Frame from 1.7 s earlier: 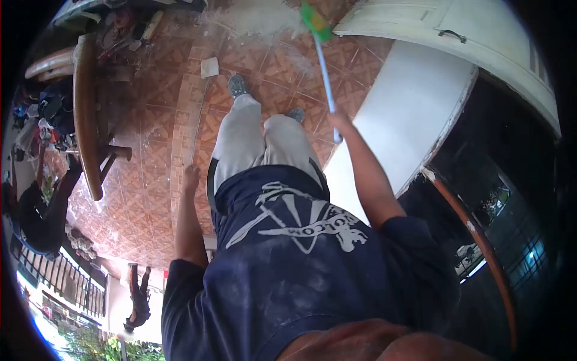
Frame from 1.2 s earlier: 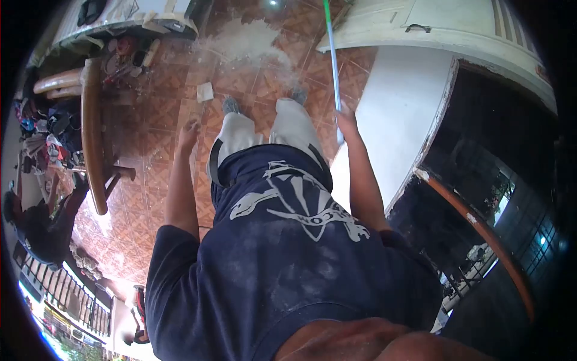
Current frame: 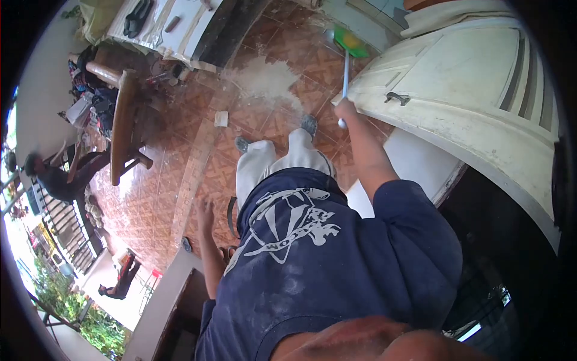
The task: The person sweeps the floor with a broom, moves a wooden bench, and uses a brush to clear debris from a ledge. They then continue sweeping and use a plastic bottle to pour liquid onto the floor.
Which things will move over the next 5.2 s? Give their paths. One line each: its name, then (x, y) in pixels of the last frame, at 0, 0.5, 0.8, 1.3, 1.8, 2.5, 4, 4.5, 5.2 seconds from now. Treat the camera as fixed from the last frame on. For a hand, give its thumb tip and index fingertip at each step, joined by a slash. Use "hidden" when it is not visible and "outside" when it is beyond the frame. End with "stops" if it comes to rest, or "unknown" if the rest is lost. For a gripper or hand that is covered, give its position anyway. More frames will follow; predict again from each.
green broom with pale blue handle: (346, 72) (355, 57) (336, 76) (340, 57) (305, 82) (282, 96) (317, 81) (249, 109) (208, 175)
left hand: (211, 202)/(209, 198) (235, 217)/(237, 215) (225, 200)/(225, 195) (236, 212)/(234, 209) (250, 217)/(252, 215) (247, 227)/(247, 226) (222, 246)/(222, 243) (246, 261)/(245, 256) (212, 248)/(214, 245)
right hand: (339, 107)/(345, 101) (344, 93)/(350, 87) (346, 122)/(347, 112) (337, 90)/(341, 85) (337, 130)/(336, 115) (323, 137)/(319, 122) (315, 105)/(322, 97) (270, 137)/(271, 127) (245, 207)/(243, 192)

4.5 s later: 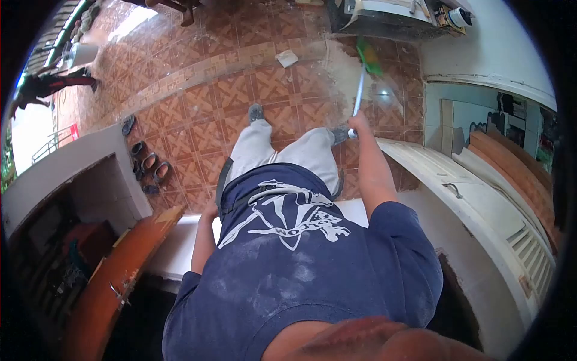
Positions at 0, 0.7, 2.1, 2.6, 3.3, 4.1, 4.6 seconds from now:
green broom with pale blue handle: (361, 87) (300, 89) (393, 138) (378, 145) (360, 173) (329, 156) (347, 166)
left hand: (226, 199)/(225, 193) (182, 152)/(184, 150) (195, 147)/(197, 145) (257, 212)/(258, 209) (245, 206)/(245, 203) (202, 204)/(205, 203) (184, 186)/(185, 182)
right hand: (351, 120)/(356, 114) (306, 151)/(314, 137) (376, 168)/(380, 166) (363, 176)/(366, 174) (370, 235)/(374, 227) (339, 182)/(344, 184) (340, 194)/(348, 192)

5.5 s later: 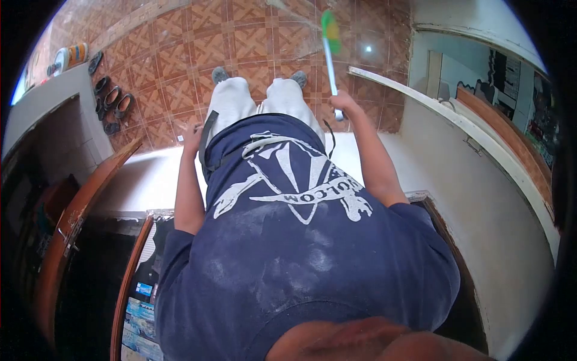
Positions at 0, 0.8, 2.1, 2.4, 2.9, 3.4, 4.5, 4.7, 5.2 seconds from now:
green broom with pale blue handle: (329, 65) (256, 90) (197, 54) (253, 22) (393, 19) outside outside outside outside
left hand: (203, 126)/(202, 123) (155, 123)/(158, 120) (163, 121)/(165, 120) (153, 100)/(155, 98) (212, 88)/(211, 86) (215, 70)/(214, 73) (150, 38)/(153, 40) (163, 30)/(166, 32) (222, 10)/(223, 14)
right hand: (330, 101)/(331, 98) (268, 120)/(270, 116) (219, 80)/(220, 73) (282, 79)/(285, 62) (378, 33)/(384, 31) (324, 5)/outside outside outside outside

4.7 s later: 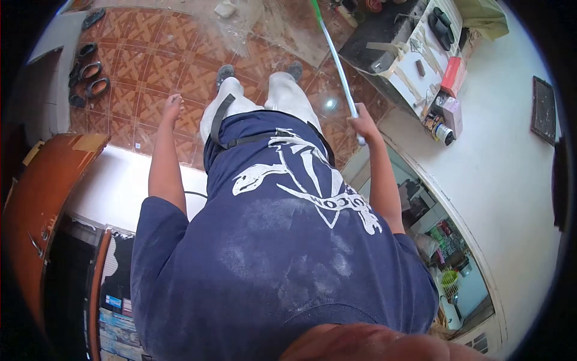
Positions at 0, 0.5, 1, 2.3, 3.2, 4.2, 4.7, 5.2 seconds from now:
green broom with pale blue handle: (336, 60) (357, 77) (360, 75) outside (332, 107) (176, 20) (270, 116) (212, 65)
white square scrap of paper: (225, 10) (225, 10) (225, 10) (182, 0) outside stops
left hand: (181, 97)/(181, 95) (241, 120)/(238, 118) (243, 113)/(240, 111) (155, 117)/(156, 116) (172, 128)/(176, 128) (112, 116)/(115, 116) (134, 106)/(137, 107) (129, 138)/(131, 135)
right hand: (349, 118)/(352, 107) (374, 104)/(371, 102) (391, 117)/(388, 105) outside (326, 158)/(333, 150) (198, 74)/(206, 61) (267, 193)/(278, 182) (247, 111)/(249, 104)

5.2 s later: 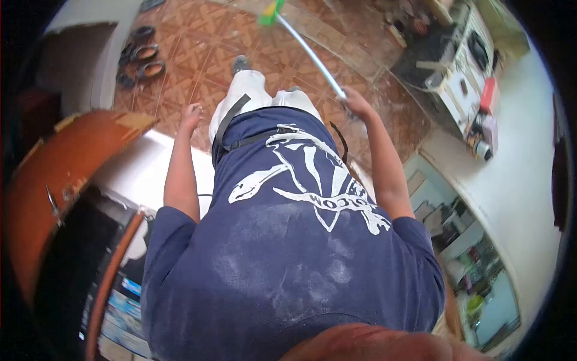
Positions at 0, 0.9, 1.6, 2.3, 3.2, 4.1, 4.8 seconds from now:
green broom with pale blue handle: (308, 51) (308, 129) outside (248, 25) (384, 167) (426, 175) (437, 174)
left hand: (201, 107)/(202, 105) (165, 95)/(168, 93) (151, 104)/(155, 106) (178, 96)/(181, 99) (379, 185)/(396, 176) (415, 101)/(413, 95) (420, 131)/(416, 123)
right hand: (338, 98)/(338, 93) (295, 160)/(302, 165) (203, 12)/(203, 14) (268, 102)/(271, 96) (374, 175)/(373, 174) (410, 179)/(410, 179) (421, 194)/(424, 189)

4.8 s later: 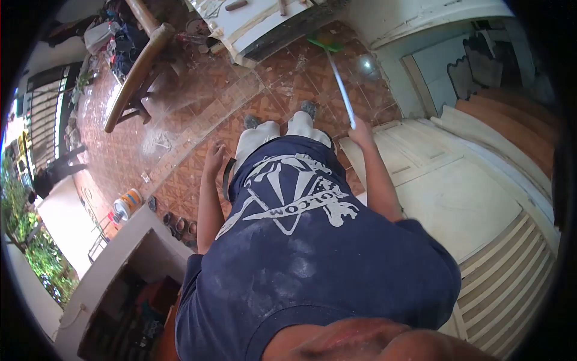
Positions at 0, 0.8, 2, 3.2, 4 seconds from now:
green broom with pale blue handle: (341, 85) (344, 87) (214, 144) (197, 111) (174, 83)
left hand: (224, 146)/(223, 140) (237, 173)/(238, 171) (209, 203)/(211, 200) (180, 178)/(178, 170) (166, 113)/(165, 102)
right hand: (354, 129)/(355, 118) (363, 137)/(363, 124) (258, 158)/(254, 148) (224, 133)/(224, 127) (185, 93)/(190, 95)

